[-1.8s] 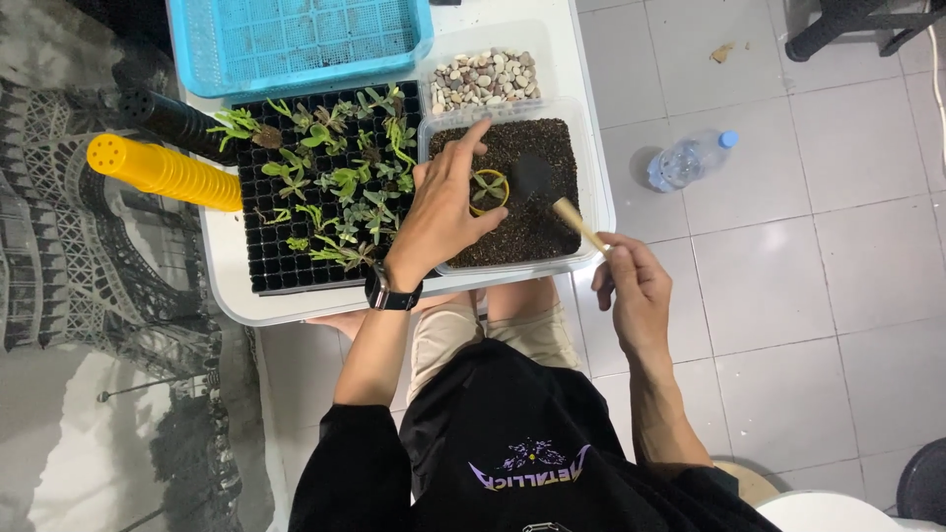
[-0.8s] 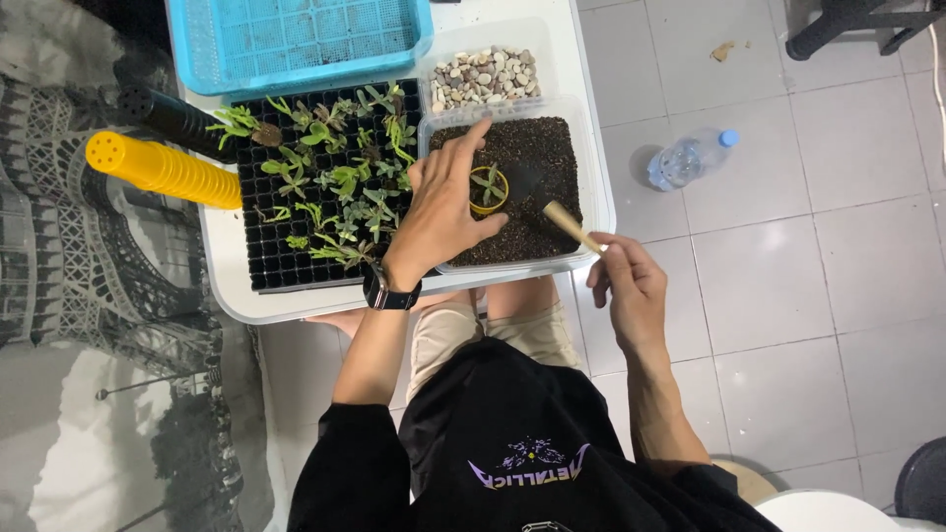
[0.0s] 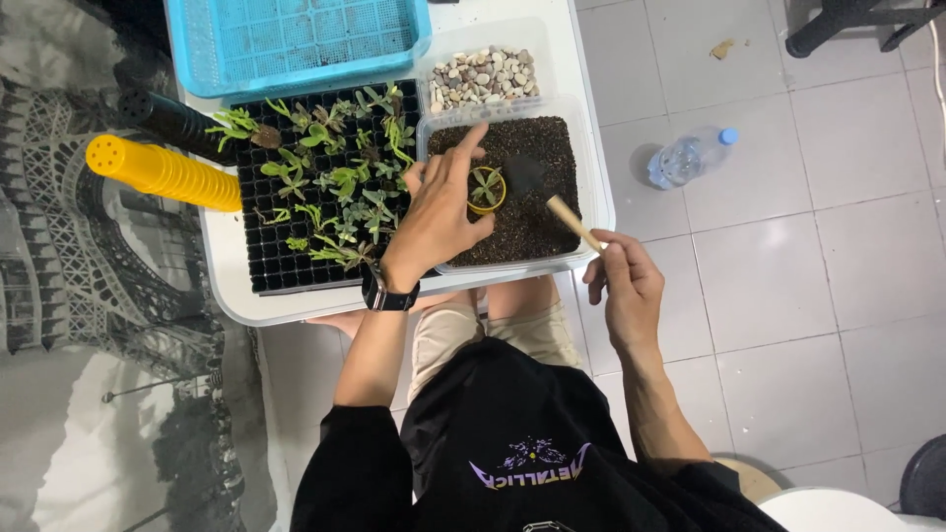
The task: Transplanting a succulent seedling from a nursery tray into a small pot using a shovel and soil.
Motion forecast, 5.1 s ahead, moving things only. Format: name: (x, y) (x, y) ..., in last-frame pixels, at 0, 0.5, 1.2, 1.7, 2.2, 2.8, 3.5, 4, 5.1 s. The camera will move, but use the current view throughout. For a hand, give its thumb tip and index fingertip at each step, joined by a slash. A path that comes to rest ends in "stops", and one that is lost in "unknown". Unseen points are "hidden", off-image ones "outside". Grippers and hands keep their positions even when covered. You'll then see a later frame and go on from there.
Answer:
left hand: (491, 222)/(481, 127) (484, 222)/(480, 129) (495, 222)/(483, 134) (459, 203)/(453, 188) (453, 223)/(452, 168) (452, 229)/(449, 166) (453, 232)/(449, 167) (453, 232)/(451, 167) (466, 212)/(445, 170)
right hand: (616, 246)/(595, 232) (612, 240)/(591, 228) (625, 232)/(602, 222) (666, 169)/(668, 171) (517, 88)/(504, 52) (495, 82)/(506, 80) (507, 67)/(506, 64) (474, 104)/(465, 77) (508, 71)/(507, 88)

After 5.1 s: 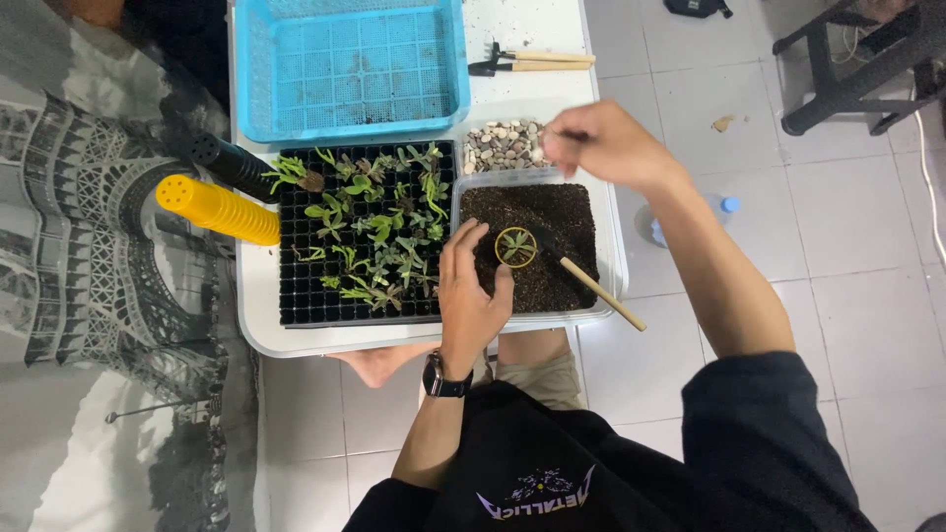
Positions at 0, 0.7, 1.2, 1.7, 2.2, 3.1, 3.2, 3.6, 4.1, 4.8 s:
oval white pebble: hidden (520, 296) (516, 263) stops
small pale pebble: hidden hidden (556, 291) (554, 293) (554, 285) (540, 287) (539, 289) (538, 288) (533, 289) (523, 294)
left hand: (500, 267)/(484, 228) (524, 306)/(522, 294) (521, 272)/(512, 268) (519, 267)/(510, 266) (523, 281)/(514, 277) (493, 253)/(489, 252) (493, 251)/(489, 252) (492, 251)/(492, 248) (491, 257)/(497, 254) (519, 296)/(520, 293)
right hand: (547, 146)/(545, 160) (528, 291)/(521, 287) (549, 292)/(543, 288) (546, 295)/(542, 291) (548, 287)/(544, 281) (535, 292)/(530, 283) (536, 293)/(531, 282) (537, 293)/(531, 283) (534, 295)/(530, 283) (528, 299)/(522, 289)

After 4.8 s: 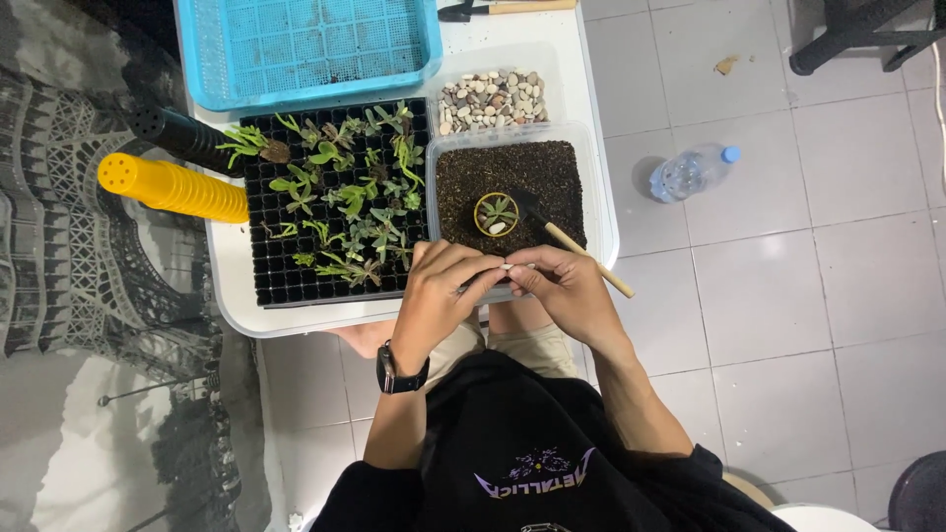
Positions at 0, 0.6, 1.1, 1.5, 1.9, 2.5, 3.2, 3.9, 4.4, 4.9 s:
small pale pebble: (507, 266) (476, 198) (485, 203) stops
small off-white pebble: hidden hidden hidden (522, 264) (521, 238) (519, 200) (508, 202) stops
left hand: (501, 269)/(503, 265) (475, 204)/(471, 199) (475, 206)/(482, 201) (446, 212)/(478, 195) (446, 213)/(472, 192) (505, 250)/(447, 171) (503, 244)/(447, 174) stops
right hand: (513, 270)/(506, 260) (516, 266)/(511, 249) (522, 261)/(511, 249) (522, 267)/(512, 248) (557, 229)/(546, 198) (525, 197)/(512, 174) (514, 192)/(499, 179) (512, 197)/(501, 186) (538, 176)/(520, 173) (536, 200)/(517, 176)

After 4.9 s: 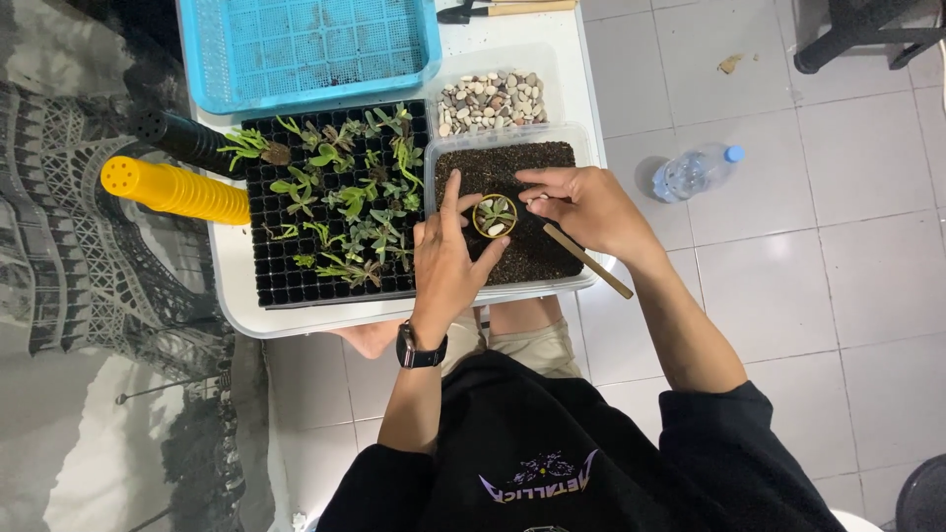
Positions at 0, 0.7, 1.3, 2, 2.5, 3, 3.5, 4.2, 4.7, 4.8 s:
left hand: (506, 242)/(453, 174) (507, 242)/(454, 174) (507, 242)/(454, 174) (511, 245)/(464, 178) (500, 234)/(464, 178) (510, 244)/(465, 179) (510, 245)/(465, 178) (512, 241)/(471, 181) stops
right hand: (535, 201)/(516, 177) (525, 209)/(509, 183) (526, 205)/(514, 202) (550, 214)/(531, 204) (517, 189)/(512, 180) (510, 190)/(511, 196) (509, 195)/(509, 193) (516, 200)/(512, 196) (528, 199)/(512, 192) (522, 199)/(506, 191)

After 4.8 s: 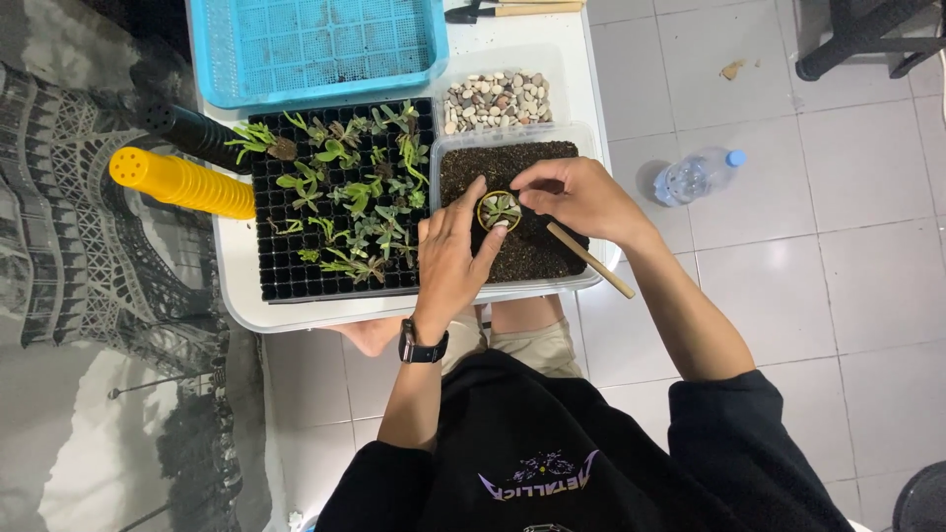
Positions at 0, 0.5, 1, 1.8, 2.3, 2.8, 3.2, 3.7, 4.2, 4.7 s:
small yellow pot with succulent: (500, 211) (499, 212) (499, 212) (502, 212) (518, 187) (508, 189) (518, 192) (483, 169) (381, 22) (398, 42)
oval white pebble: (503, 223) (503, 223) (503, 223) (502, 226) (517, 202) (507, 205) (516, 206) (484, 184) (381, 32) (397, 50)
left hand: (503, 230)/(481, 180) (500, 226)/(485, 186) (498, 232)/(468, 177) (512, 237)/(476, 157) (527, 216)/(485, 124) (515, 217)/(473, 126) (527, 225)/(489, 130) (493, 195)/(448, 98) (391, 44)/outside (409, 66)/outside
right hand: (526, 196)/(510, 188) (519, 196)/(507, 183) (520, 204)/(510, 199) (583, 201)/(576, 192) (555, 154)/(521, 161) (531, 220)/(522, 192) (541, 210)/(522, 162) (537, 222)/(523, 191) (558, 228)/(524, 218) (547, 224)/(533, 207)

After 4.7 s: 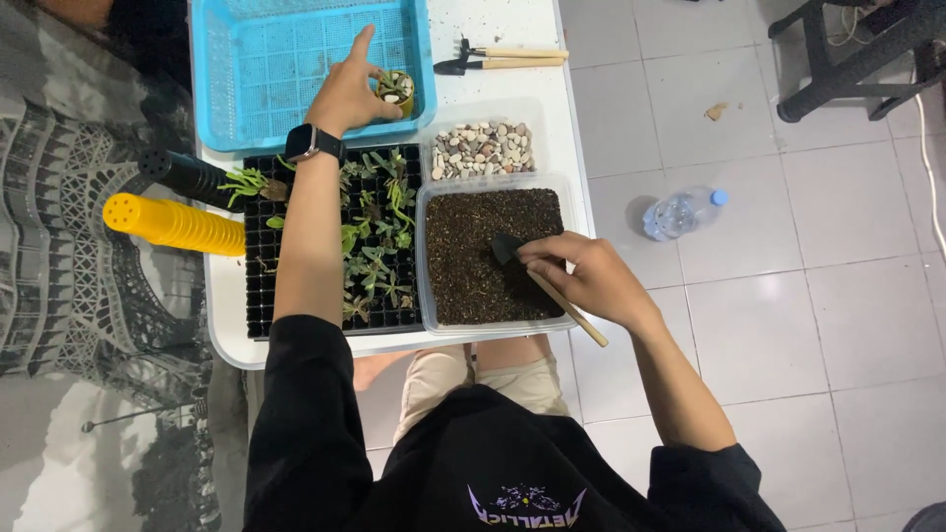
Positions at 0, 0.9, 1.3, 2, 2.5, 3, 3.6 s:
oval white pebble: (392, 99) (412, 99) stops
left hand: (403, 113)/(369, 24) (402, 116)/(397, 77) (401, 115)/(396, 80) (477, 236)/(508, 216) (427, 241)/(446, 192) (207, 217)/(115, 205) (205, 211)/(128, 213)
right hand: (532, 268)/(518, 252) (541, 254)/(530, 240) (548, 256)/(528, 247) (542, 260)/(535, 250) (507, 257)/(503, 256) (529, 271)/(525, 246) (535, 275)/(525, 257)

